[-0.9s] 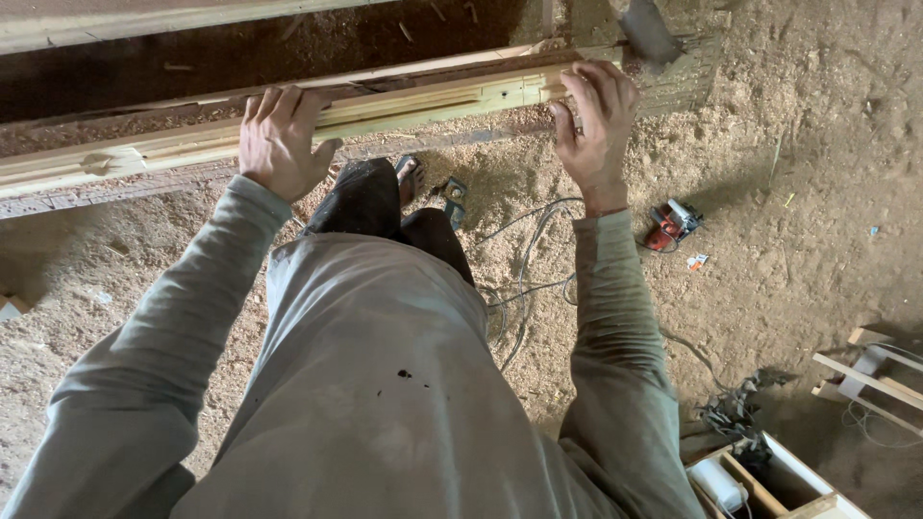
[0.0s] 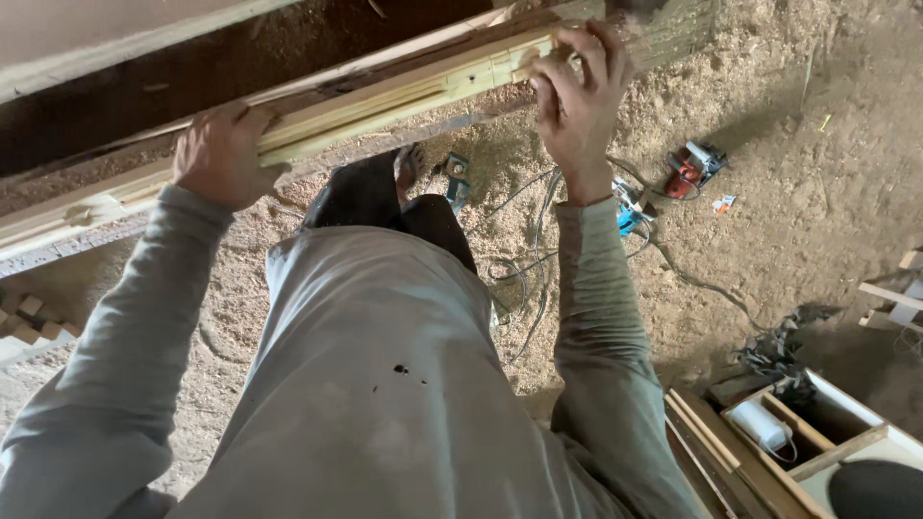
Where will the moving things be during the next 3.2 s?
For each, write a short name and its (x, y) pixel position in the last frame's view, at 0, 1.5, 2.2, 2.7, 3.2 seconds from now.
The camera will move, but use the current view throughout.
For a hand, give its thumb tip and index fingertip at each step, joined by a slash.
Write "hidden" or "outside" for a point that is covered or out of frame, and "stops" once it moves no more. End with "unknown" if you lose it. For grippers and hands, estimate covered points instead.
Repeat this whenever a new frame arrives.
long pale wooden board: (274, 143) (297, 180) (287, 158) (267, 166) (278, 165)
left hand: (293, 160)/(281, 104) (315, 190)/(301, 136) (333, 180)/(290, 114) (310, 183)/(291, 112) (342, 186)/(311, 116)
right hand: (538, 61)/(539, 57) (553, 167)/(553, 148) (651, 74)/(653, 81) unknown

